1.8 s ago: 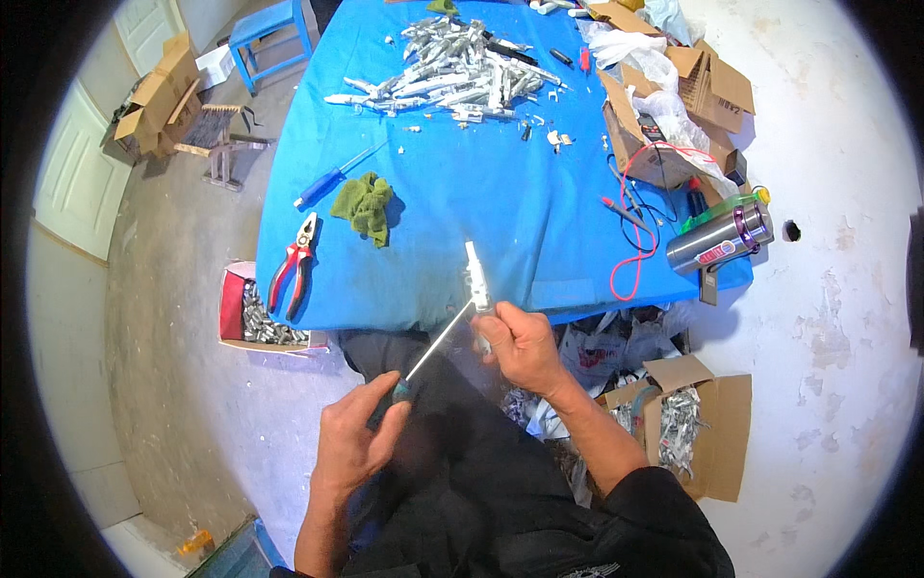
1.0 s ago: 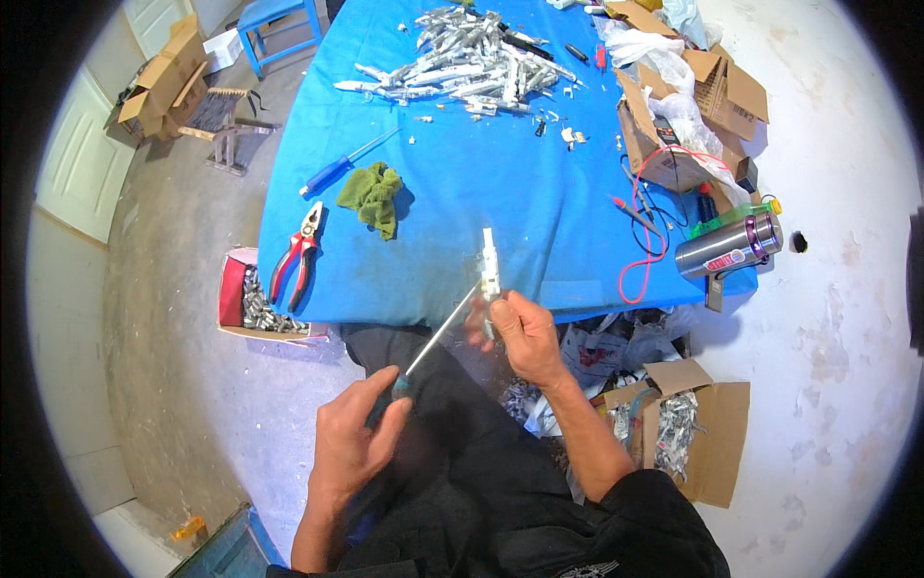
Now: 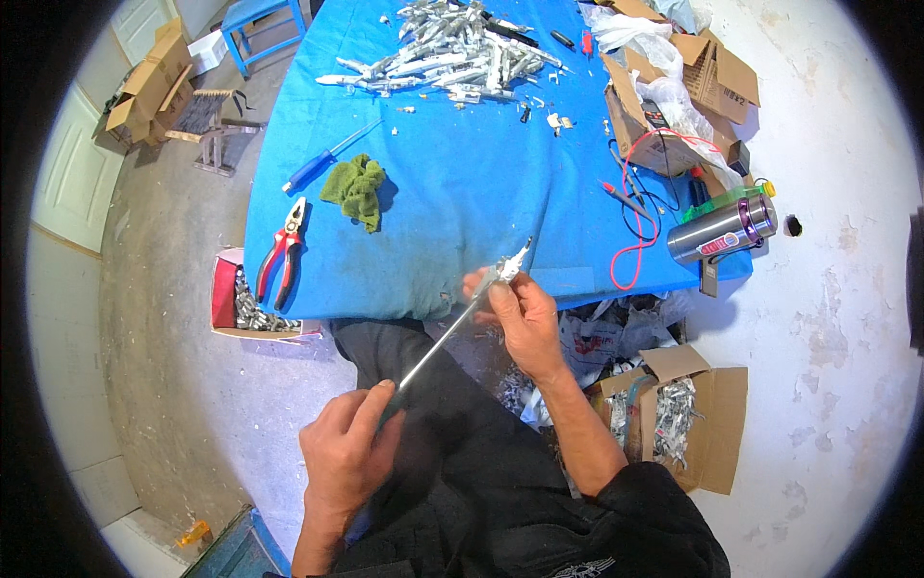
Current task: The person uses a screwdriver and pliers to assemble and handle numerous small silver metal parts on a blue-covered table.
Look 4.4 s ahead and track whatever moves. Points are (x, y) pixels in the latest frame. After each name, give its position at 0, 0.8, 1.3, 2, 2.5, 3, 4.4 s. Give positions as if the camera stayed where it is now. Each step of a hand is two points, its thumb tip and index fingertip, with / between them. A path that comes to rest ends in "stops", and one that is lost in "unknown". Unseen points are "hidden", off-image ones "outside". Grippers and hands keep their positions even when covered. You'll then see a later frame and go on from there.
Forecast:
teal-handled screwdriver: (409, 377) (407, 371) (414, 366) (433, 357) (445, 356) (442, 358) (415, 389)
silver and white metal part: (504, 273) (501, 273) (497, 273) (496, 262) (503, 276) (522, 262) (493, 311)
left hand: (391, 418)/(385, 385) (396, 413)/(386, 379) (403, 407)/(392, 375) (422, 395)/(419, 349) (436, 389)/(432, 356) (434, 395)/(426, 359) (409, 425)/(400, 393)
right hand: (494, 285)/(478, 270) (487, 289)/(487, 265) (483, 291)/(488, 256) (489, 275)/(497, 261) (489, 278)/(504, 266) (513, 264)/(521, 262) (492, 335)/(505, 314)

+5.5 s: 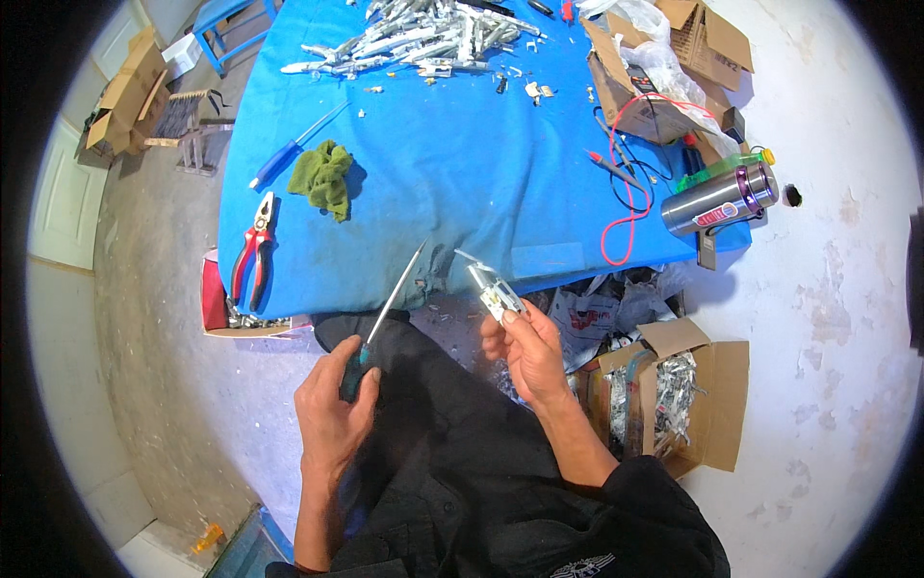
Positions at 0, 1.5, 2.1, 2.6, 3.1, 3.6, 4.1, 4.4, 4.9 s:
teal-handled screwdriver: (372, 334) (396, 362) (401, 359) (384, 352) (391, 365) (401, 363) (380, 331) (377, 320) (372, 340)
silver and white metal part: (494, 290) (466, 288) (461, 289) (463, 287) (456, 289) stops
left hand: (374, 375)/(357, 342) (385, 400)/(381, 369) (387, 400)/(388, 362) (364, 396)/(372, 352) (375, 409)/(378, 365) (391, 406)/(390, 363) (340, 378)/(363, 336) (337, 364)/(363, 319) (338, 376)/(359, 340)
right hand: (508, 313)/(491, 306) (474, 310)/(473, 298) (471, 316)/(473, 296) (472, 311)/(479, 309) (466, 316)/(474, 305) (462, 327)/(471, 301) (473, 324)/(479, 306) stops

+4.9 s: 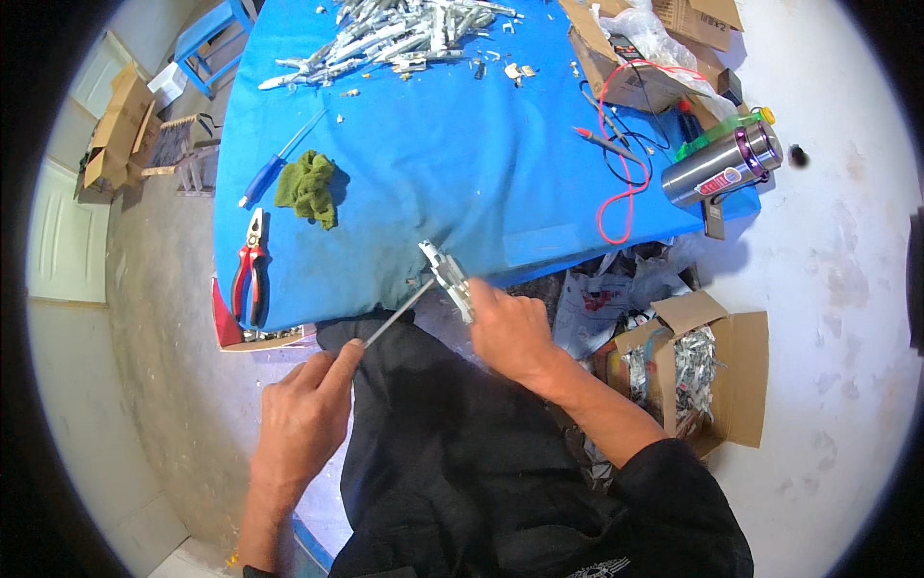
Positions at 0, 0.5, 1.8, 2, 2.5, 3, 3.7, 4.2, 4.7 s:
teal-handled screwdriver: (368, 344) (368, 340) (377, 350) (377, 350) (373, 336) (305, 311) (319, 219) (312, 226) (312, 226)
red-handled pliers: (251, 257) (251, 257) (251, 257) (251, 257) (251, 257) (251, 257) (251, 257) (254, 256) (247, 280)
silver and white metal part: (449, 280) (448, 280) (452, 281) (452, 280) (449, 277) (513, 277) (481, 298) (462, 297) (448, 308)
left hand: (339, 382)/(354, 345) (337, 380)/(354, 341) (352, 394)/(363, 355) (351, 393)/(364, 354) (338, 383)/(357, 342) (305, 357)/(291, 320) (313, 263)/(287, 239) (263, 294)/(239, 274) (248, 326)/(235, 300)
right hand: (475, 315)/(479, 299) (479, 316)/(479, 300) (476, 314)/(479, 299) (475, 313)/(479, 300) (479, 316)/(481, 302) (498, 308)/(495, 305) (471, 327)/(471, 317) (453, 330)/(454, 318) (441, 340)/(447, 327)

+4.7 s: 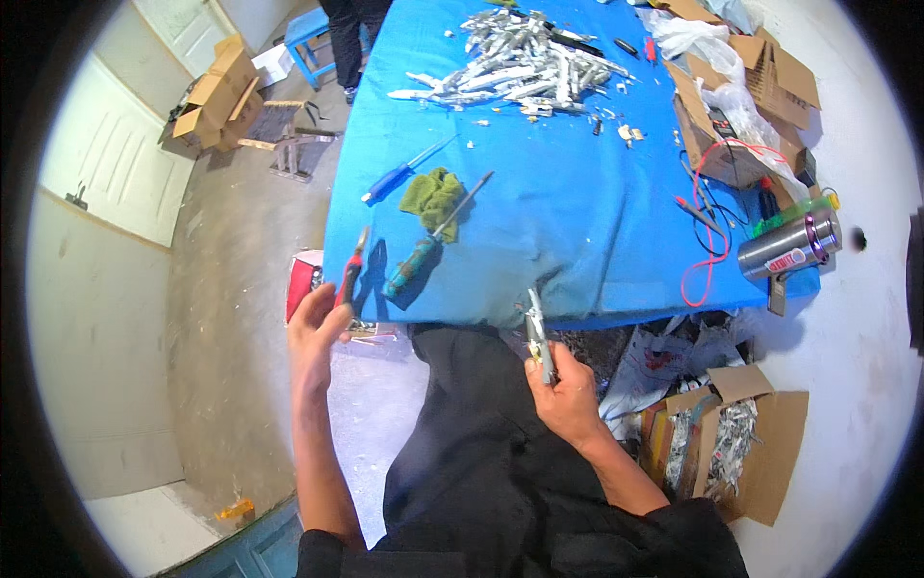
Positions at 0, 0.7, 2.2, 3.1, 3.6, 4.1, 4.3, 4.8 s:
red-handled pliers: (351, 272) (434, 379) (473, 382) (475, 389) (473, 391) (467, 392) stops
silver and white metal part: (539, 337) (515, 341) (510, 342) (508, 350) (507, 353) (505, 354) (505, 354) (512, 360)
left hand: (343, 313)/(331, 287) (450, 421)/(446, 382) (467, 421)/(461, 380) (468, 425)/(462, 383) (465, 428)/(463, 386) (471, 429)/(472, 398) (471, 425)/(469, 402) (459, 419)/(460, 397)
right hand: (526, 364)/(534, 354) (531, 367)/(535, 334) (536, 363)/(534, 334) (535, 371)/(529, 340) (536, 375)/(527, 343) stops

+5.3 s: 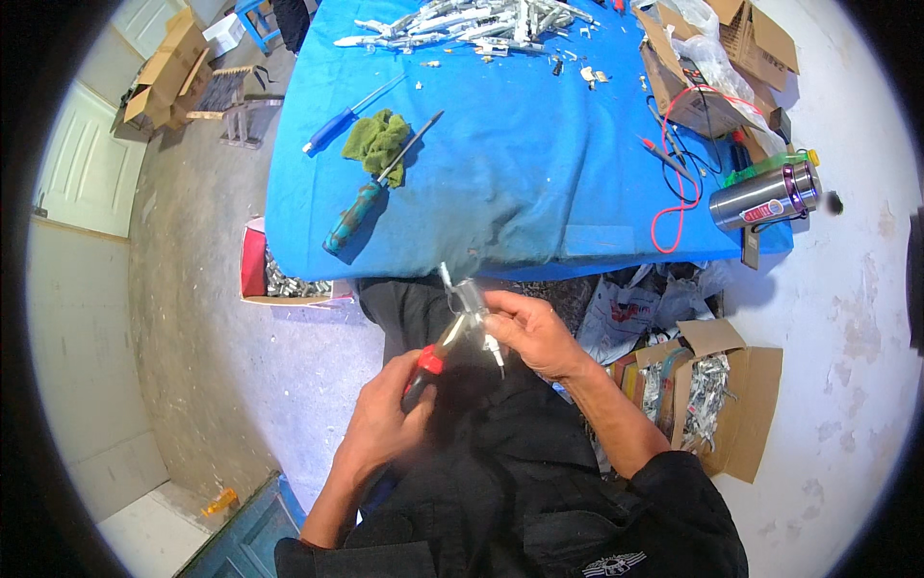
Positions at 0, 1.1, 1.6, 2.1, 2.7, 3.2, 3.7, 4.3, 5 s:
silver and white metal part: (474, 315) (474, 321) (470, 325) (471, 324) (472, 327) (468, 329) (464, 325) (458, 324) (468, 333)
left hand: (429, 391)/(428, 355) (418, 387)/(421, 345) (426, 386)/(419, 340) (433, 382)/(419, 341) (434, 386)/(422, 342) (434, 388)/(430, 344) (422, 377)/(418, 337) (416, 377)/(408, 336) (425, 395)/(428, 369)
right hand: (484, 325)/(467, 307) (485, 327)/(462, 309) (482, 335)/(461, 317) (479, 324)/(463, 324) (470, 314)/(468, 329) (465, 322)/(467, 331) (461, 313)/(475, 325) (457, 312)/(461, 322) (465, 319)/(473, 340)

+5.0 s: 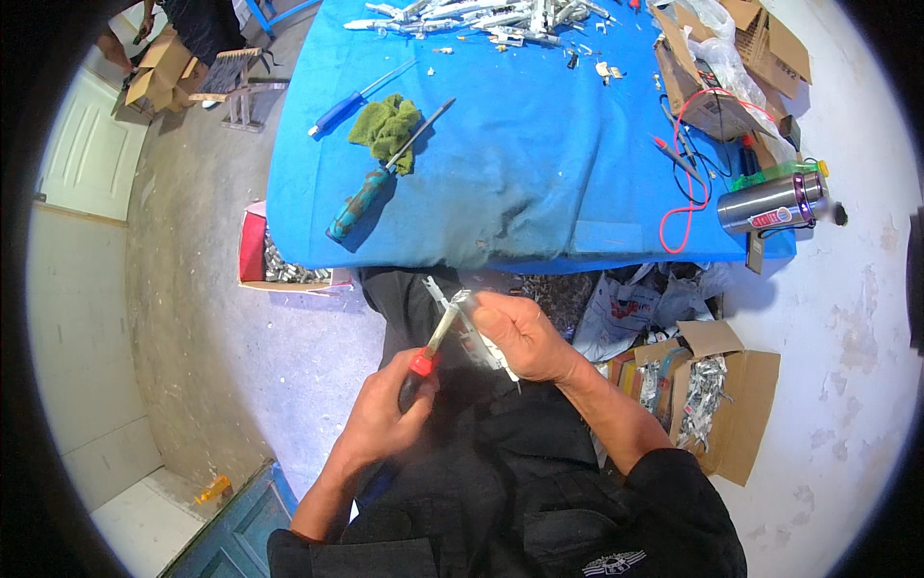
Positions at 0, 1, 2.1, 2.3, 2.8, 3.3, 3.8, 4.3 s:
red-handled pliers: (423, 363) (417, 354) (410, 344) (418, 350) (410, 349) (414, 350) (411, 347) (414, 355)
silver and white metal part: (474, 328) (464, 324) (457, 318) (461, 316) (455, 319) (452, 311) (452, 312) (495, 310)
left hand: (427, 389)/(431, 363) (414, 379)/(415, 341) (401, 373)/(401, 334) (414, 381)/(411, 338) (410, 382)/(404, 339) (413, 380)/(400, 337) (405, 375)/(397, 338) (410, 381)/(403, 347)
right hand: (471, 314)/(478, 335) (466, 308)/(477, 327) (459, 301)/(469, 317) (465, 304)/(473, 320) (460, 306)/(467, 324) (453, 308)/(466, 314) (457, 305)/(471, 314) (506, 277)/(481, 298)

